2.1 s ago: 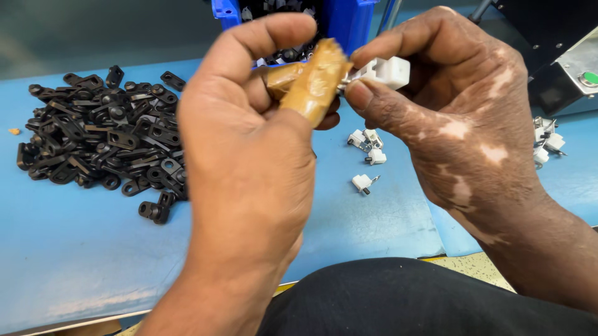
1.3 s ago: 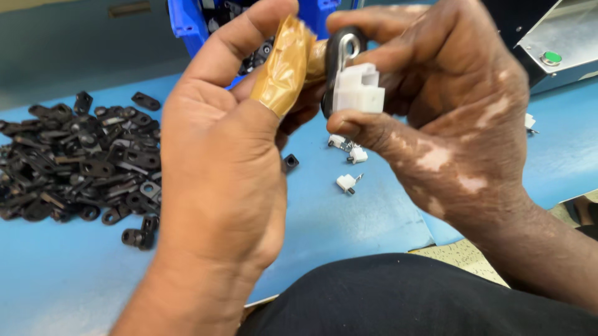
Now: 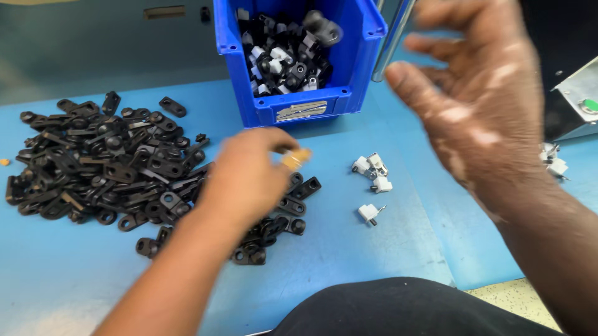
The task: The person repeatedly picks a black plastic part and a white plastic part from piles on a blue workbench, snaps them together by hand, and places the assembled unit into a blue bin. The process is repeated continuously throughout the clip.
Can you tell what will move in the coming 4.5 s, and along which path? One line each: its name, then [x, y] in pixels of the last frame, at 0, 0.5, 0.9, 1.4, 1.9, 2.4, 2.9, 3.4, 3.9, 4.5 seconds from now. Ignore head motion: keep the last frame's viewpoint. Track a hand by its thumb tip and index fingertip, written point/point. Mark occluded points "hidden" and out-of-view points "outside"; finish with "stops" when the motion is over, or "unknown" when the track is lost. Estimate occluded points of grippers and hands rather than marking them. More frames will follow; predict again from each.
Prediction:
white plastic block with metal tab: [369, 214] [375, 215] [347, 169] [359, 161] [394, 168] [383, 137] [452, 123] [479, 111] [421, 147] [425, 147]
black plastic link: hidden [310, 211] [318, 193] [357, 205] [363, 208] [344, 183] [374, 151] [418, 103] [394, 134] [411, 141]
left hand: [297, 163]/[288, 150] [310, 187]/[314, 176] [301, 195]/[326, 194] [343, 214]/[342, 165] [347, 163]/[343, 145] [327, 141]/[337, 144] [336, 138]/[332, 112] [397, 63]/[393, 14] [354, 136]/[362, 103] [360, 166]/[353, 76]
right hand: [382, 81]/[410, 39] [372, 232]/[377, 212] [353, 199]/[343, 167] [364, 185]/[353, 157] [368, 208]/[396, 149] [357, 178]/[399, 128] [384, 143]/[403, 127] [439, 134]/[446, 92] [405, 202]/[452, 111] [386, 200]/[459, 150]

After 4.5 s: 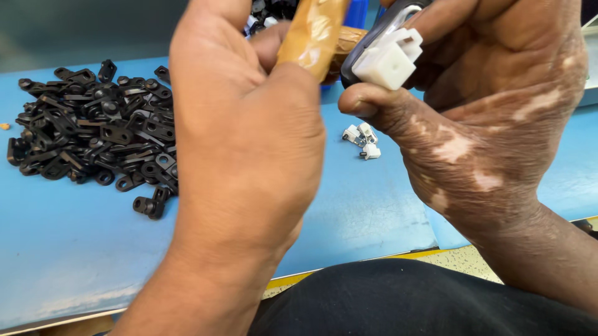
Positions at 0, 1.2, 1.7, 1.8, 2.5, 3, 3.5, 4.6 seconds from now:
white plastic block with metal tab: hidden [342, 138] [332, 87] [339, 75] [342, 5] [332, 56] [347, 43] [423, 14]
black plastic link: hidden [260, 140] [312, 119] [319, 109] [321, 49] [308, 110] [301, 70] hidden
left hand: [324, 63]/outside [273, 151]/[257, 124] [284, 87]/[315, 109] [281, 86]/[314, 103] [319, 45]/outside [298, 51]/[297, 38] [261, 69]/[266, 47] outside
right hand: [350, 102]/[414, 51] [336, 157]/[341, 125] [332, 105]/[333, 67] [337, 98]/[336, 57] [351, 48]/[352, 22] [318, 95]/[346, 31] [316, 84]/[346, 47] [397, 44]/[415, 11]

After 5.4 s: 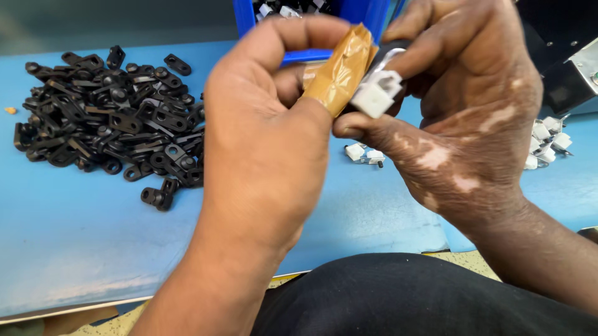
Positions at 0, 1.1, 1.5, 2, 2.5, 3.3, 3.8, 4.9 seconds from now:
white plastic block with metal tab: hidden hidden [443, 133] [500, 126] [450, 100] [308, 25] [392, 12] [452, 22]
black plastic link: hidden hidden [404, 139] [443, 133] [422, 116] [298, 83] [343, 60] outside
left hand: [366, 44]/[357, 21] [292, 160]/[300, 145] [397, 152]/[401, 135] [433, 108]/[440, 131] [407, 91]/[409, 118] [284, 34]/[275, 14] [311, 21]/[308, 19] [349, 50]/[337, 4]
right hand: [335, 126]/[409, 43] [361, 180]/[348, 169] [435, 144]/[434, 126] [499, 143]/[501, 115] [447, 121]/[447, 92] [304, 64]/[316, 2] [362, 53]/[415, 6] [410, 49]/[435, 5]

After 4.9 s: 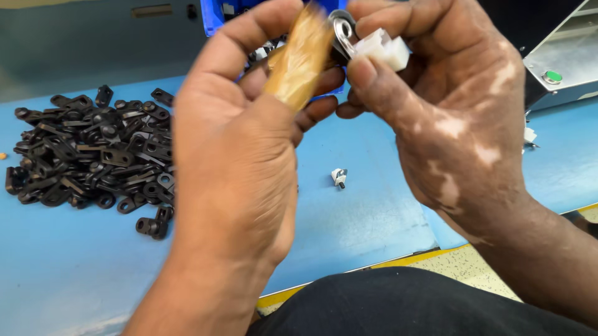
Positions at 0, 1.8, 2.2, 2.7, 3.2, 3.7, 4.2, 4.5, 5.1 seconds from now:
heap of white plastic blocks: [498, 123] [498, 123] [498, 123] [462, 122] [350, 148] [328, 143] [329, 147] [330, 140] [343, 154]
handful of white plastic blocks: hidden hidden hidden hidden [405, 118] [393, 122] [397, 119] [406, 128] [375, 124]
left hand: [307, 78]/[294, 42] [247, 82]/[307, 102] [436, 72]/[440, 88] [491, 93]/[478, 103] [352, 112]/[343, 105] [388, 188]/[380, 158] [396, 198]/[405, 176] [386, 179]/[388, 147] [322, 169]/[319, 126]
right hand: [353, 75]/[370, 38] [293, 16]/outside [541, 103]/[561, 109] [451, 142]/[497, 106] [344, 121]/[346, 111] [379, 141]/[402, 111] [393, 138]/[387, 115] [398, 142]/[401, 119] [359, 129]/[365, 114]

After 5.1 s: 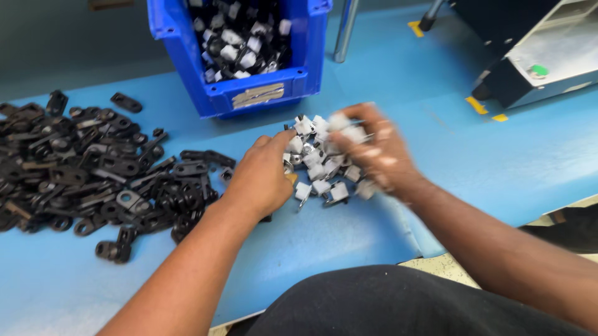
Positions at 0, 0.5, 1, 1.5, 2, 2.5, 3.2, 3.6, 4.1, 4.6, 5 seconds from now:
heap of white plastic blocks: [320, 161] [308, 157] [290, 160] [304, 157] stops
bunch of black plastic links: [126, 154] [126, 154] [126, 154] [110, 166] [198, 188] [198, 183] [194, 175] stops
white plastic block with metal tab: hidden hidden hidden hidden hidden hidden hidden [340, 132] [384, 170] [365, 177] [358, 180]
black plastic link: hidden hidden hidden hidden hidden hidden hidden hidden hidden [265, 202] [279, 222]
left hand: [296, 179]/[291, 133] [250, 222]/[245, 180] [145, 207]/[110, 195] [117, 173]/[77, 169] [189, 189]/[177, 166] [182, 131]/[174, 110] [200, 123]/[191, 111] [240, 147]/[258, 127] [234, 159]/[212, 153] [273, 209]/[253, 180] [267, 234]/[284, 199]
right hand: [332, 138]/[340, 119] [313, 193]/[337, 130] [271, 166]/[282, 123] [115, 143]/[134, 121] [190, 155]/[189, 141] [275, 175]/[277, 147] [270, 168]/[262, 150] [341, 143]/[350, 131] [376, 178]/[376, 160] [357, 184]/[359, 169] [350, 187]/[354, 170]

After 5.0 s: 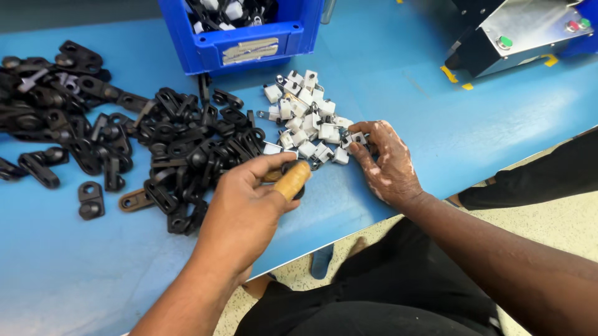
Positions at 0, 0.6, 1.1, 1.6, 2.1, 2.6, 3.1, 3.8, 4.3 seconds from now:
white plastic block with metal tab: [358, 140] [357, 137] [323, 99] [305, 75] [309, 27] [335, 4] outside [360, 1] [358, 30]
black plastic link: [293, 179] [274, 172] [276, 146] [275, 86] [286, 31] [312, 46] hidden hidden hidden
left hand: [285, 191]/[296, 156] [253, 169]/[270, 144] [252, 142]/[269, 127] [260, 89]/[286, 103] [290, 47]/[292, 7] outside outside/[322, 2] outside outside
right hand: [351, 147]/[353, 130] [350, 140]/[352, 131] [339, 95]/[328, 80] [315, 86]/[308, 59] [312, 46]/[313, 27] [316, 33]/outside [355, 31]/outside [330, 18]/outside [338, 58]/[364, 16]

